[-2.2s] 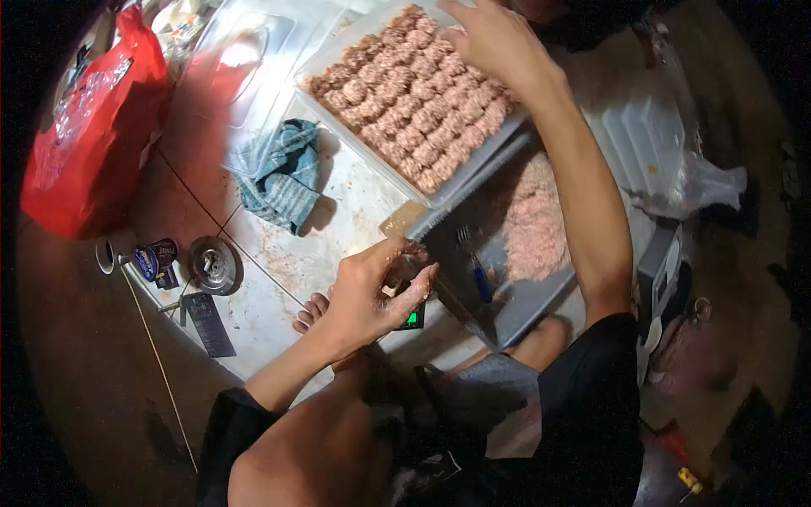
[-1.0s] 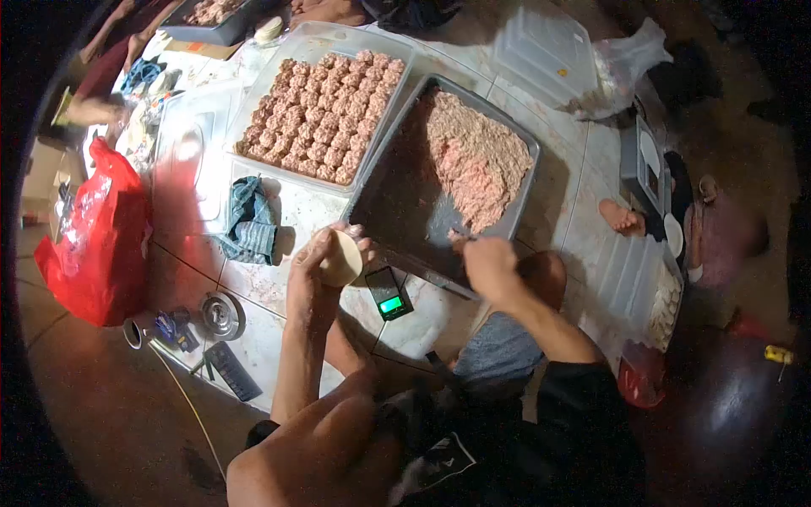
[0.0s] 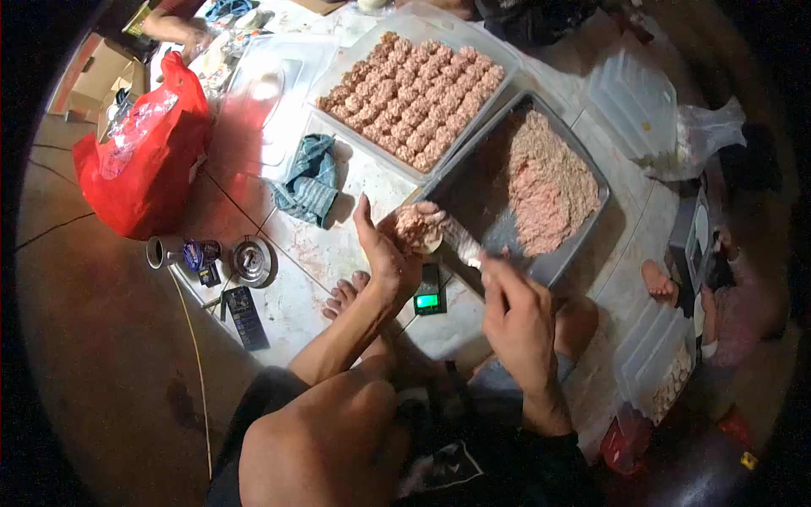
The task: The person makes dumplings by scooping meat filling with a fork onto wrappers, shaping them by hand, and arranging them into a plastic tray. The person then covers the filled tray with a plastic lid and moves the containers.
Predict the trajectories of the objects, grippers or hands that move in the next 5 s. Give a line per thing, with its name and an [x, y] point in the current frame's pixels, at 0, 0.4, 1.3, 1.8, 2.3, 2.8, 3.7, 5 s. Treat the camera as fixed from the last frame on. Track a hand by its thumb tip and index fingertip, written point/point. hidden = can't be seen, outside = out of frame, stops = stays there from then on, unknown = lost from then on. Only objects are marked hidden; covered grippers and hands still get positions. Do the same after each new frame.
metal fork with blue handle: [474, 256] [451, 262] [467, 235] [473, 224] [470, 257] [523, 230] [531, 266] [476, 246]
dumpling wrapper with meat filling: [416, 229] [422, 229] [388, 228] [373, 224] [433, 237] [489, 271] [420, 247] [408, 232]
left hand: [358, 198]/[428, 206] [368, 191]/[439, 204] [354, 196]/[404, 202] [335, 194]/[384, 195] [378, 192]/[450, 212] [431, 197]/[498, 224] [448, 263]/[438, 248] [430, 243]/[426, 221]
right hand: [490, 278]/[487, 258] [470, 276]/[463, 257] [491, 210]/[487, 205] [465, 218]/[463, 213] [480, 273]/[478, 261] [512, 251]/[514, 257] [525, 264]/[528, 263] [483, 250]/[489, 249]

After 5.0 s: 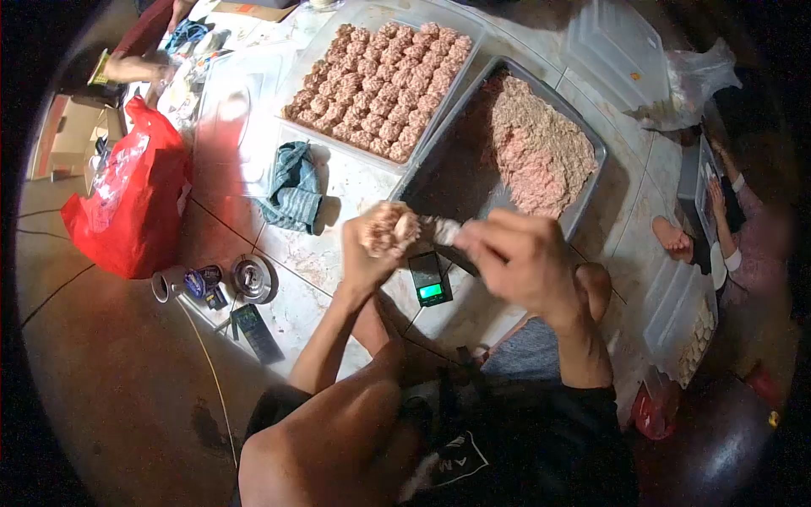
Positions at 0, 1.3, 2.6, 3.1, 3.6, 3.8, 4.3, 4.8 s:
metal fork with blue handle: [459, 236] [494, 246] [477, 249] [476, 249] [588, 211] [500, 269] [465, 276] [533, 256]
dumpling wrapper with meat filling: [389, 229] [420, 229] [432, 216] [440, 224] [415, 235] [442, 243] [438, 242] [365, 244]
left hand: [415, 237]/[405, 215] [463, 259]/[424, 199] [451, 237]/[429, 219] [439, 240]/[433, 219] [456, 248]/[440, 232] [463, 270]/[453, 252] [449, 243]/[446, 193] [429, 246]/[406, 242]
right hand: [464, 240]/[473, 237] [511, 272]/[500, 254] [489, 260]/[492, 260] [488, 259]/[497, 254] [583, 192]/[586, 194] [524, 276]/[527, 274] [489, 283]/[495, 281] [532, 251]/[536, 243]

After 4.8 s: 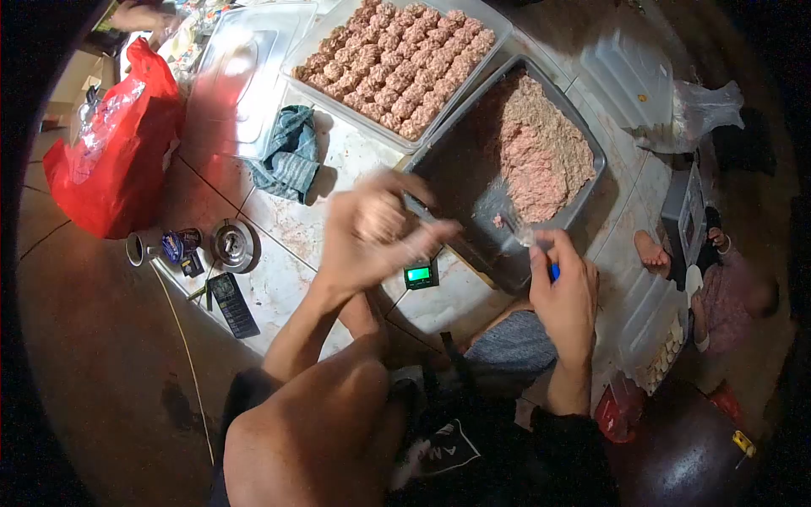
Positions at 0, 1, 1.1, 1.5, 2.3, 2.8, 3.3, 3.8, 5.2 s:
metal fork with blue handle: [540, 250] [521, 233] [517, 233] [502, 232] [477, 232] [498, 252] [481, 222] [450, 192] [467, 220]
dumpling wrapper with meat filling: [381, 217] [417, 254] [419, 256] [419, 256] [419, 256] [419, 256] [419, 256] [419, 256] hidden
dumpling wrapper with meat filling: hidden hidden hidden [377, 219] [450, 200] [430, 214] [399, 200] [371, 185] [441, 202]
left hand: [452, 226]/[427, 220] [422, 266]/[426, 238] [415, 289]/[426, 272] [384, 237]/[382, 227] [391, 156]/[453, 178] [373, 175]/[439, 189] [351, 168]/[409, 181] [325, 156]/[378, 163] [398, 159]/[458, 176]
right hand: [540, 245]/[544, 237] [528, 239]/[527, 242] [534, 233]/[532, 235] [510, 237]/[505, 224] [486, 242]/[482, 226] [511, 272]/[512, 261] [497, 235]/[495, 233] [460, 196]/[459, 188] [482, 239]/[479, 228]

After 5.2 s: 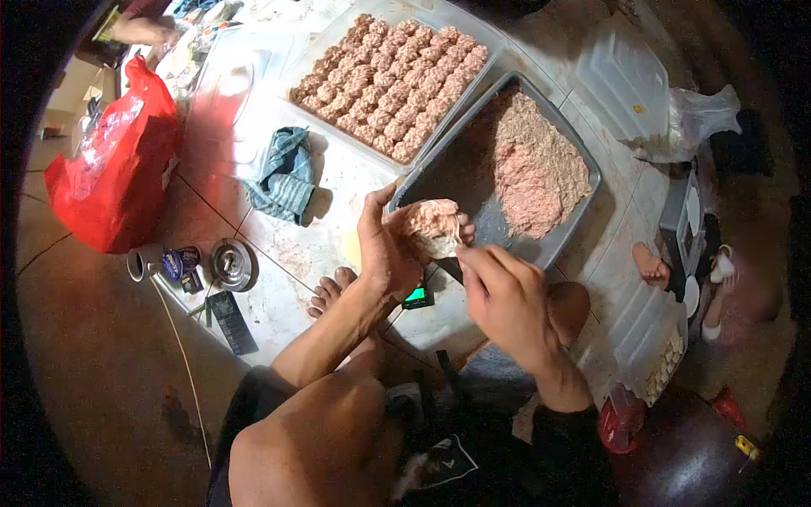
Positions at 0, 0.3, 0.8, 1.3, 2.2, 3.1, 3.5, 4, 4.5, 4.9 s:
metal fork with blue handle: [456, 247] [462, 249] [478, 236] [491, 263] [511, 285] [473, 269] [478, 271] [584, 232] [525, 281] [482, 272]
dumpling wrapper with meat filling: [431, 228] [431, 242] [447, 253] [453, 252] [438, 250] [448, 237] [449, 243] [441, 247] [460, 254] [443, 245]
left hand: [388, 186]/[448, 201] [387, 195]/[448, 212] [413, 205]/[457, 222] [464, 265]/[459, 230] [491, 294]/[467, 233] [451, 267]/[446, 234] [449, 251]/[438, 229] [478, 281]/[467, 253] [466, 280]/[463, 255] [455, 267]/[439, 251]
right hand: [471, 265]/[468, 255] [482, 273]/[479, 263] [474, 256]/[480, 254] [496, 272]/[486, 270] [508, 301]/[503, 294] [491, 285]/[498, 290] [497, 278]/[503, 280] [586, 230]/[590, 228] [529, 285]/[535, 283] [498, 286]/[505, 282]

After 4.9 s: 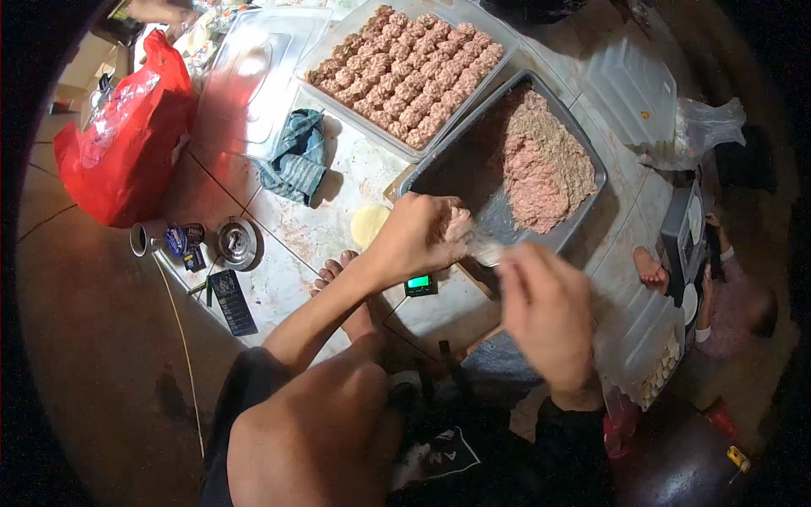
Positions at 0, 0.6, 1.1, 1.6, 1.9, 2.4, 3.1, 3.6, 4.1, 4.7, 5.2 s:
metal fork with blue handle: [492, 255] [495, 221] [477, 220] [477, 220] [477, 220] [477, 220] [477, 220] [477, 220] [507, 211] [522, 241] [548, 248]
dumpling wrapper with meat filling: hidden [398, 264] [409, 96] [417, 1] hidden hidden hidden hidden hidden hidden hidden
dumpling wrapper with meat filling: [455, 227] [341, 189] [370, 242] [345, 174] [358, 144] [392, 70] [424, 13] hidden hidden hidden hidden
dumpling wrapper with meat filling: hidden hidden hidden hidden hidden hidden hidden hidden [390, 226] [363, 208] [427, 197]
left hand: [466, 248]/[450, 233] [414, 201]/[390, 196] [413, 231]/[379, 244] [381, 157]/[360, 168] [389, 145]/[369, 138] [382, 140]/[331, 74] [337, 146]/[333, 139] [389, 207]/[382, 198] [390, 242]/[394, 231] [341, 194]/[351, 186] [412, 166]/[433, 171]
right hand: [510, 265]/[515, 262] [505, 224]/[504, 218] [412, 276]/[405, 268] [444, 19]/[454, 15] outside/[452, 16] [367, 135]/[320, 98] [414, 7]/[425, 4] [435, 0]/outside [502, 237]/[506, 232] [503, 254]/[501, 257] [555, 266]/[551, 253]

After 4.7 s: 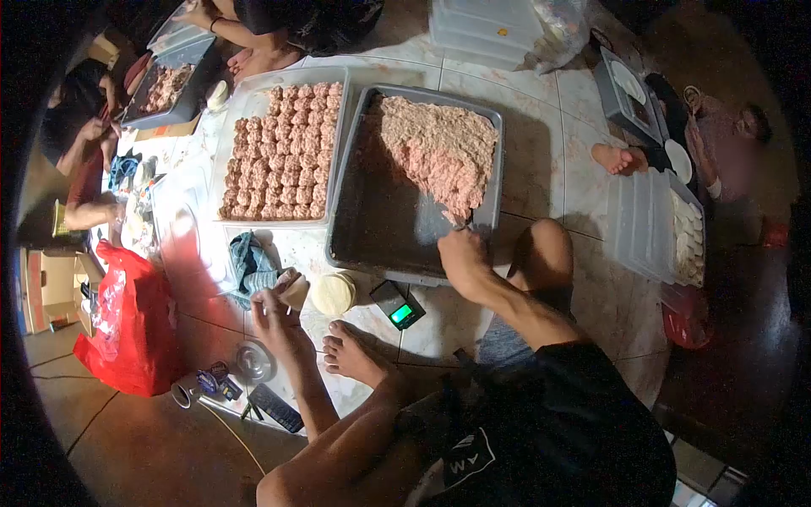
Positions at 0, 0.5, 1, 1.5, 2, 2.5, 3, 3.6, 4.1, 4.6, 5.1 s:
metal fork with blue handle: [461, 226] [447, 228] [419, 254] [386, 275] [393, 256] [361, 255] [461, 232] [440, 236] [427, 261] [432, 275] [412, 277]
dumpling wrapper with meat filling: [293, 293] [338, 252] [364, 251] [343, 256] [342, 261] [347, 249] [354, 266] [377, 276] [358, 277] [351, 291] [358, 265]
left hand: [269, 293]/[277, 282] [310, 239]/[333, 230] [353, 233]/[368, 228] [286, 259]/[341, 227] [292, 256]/[339, 230] [292, 252]/[344, 224] [295, 254]/[329, 223] [406, 276]/[384, 266] [390, 274]/[373, 256] [384, 284]/[359, 260] [400, 273]/[369, 243]
right hand: [451, 248]/[453, 251] [464, 239]/[457, 229] [446, 271]/[426, 248] [408, 281]/[386, 253] [414, 276]/[392, 248] [394, 278]/[373, 255] [440, 244]/[441, 227] [438, 244]/[438, 234] [444, 262]/[430, 253] [446, 278]/[436, 267] [428, 284]/[417, 274]

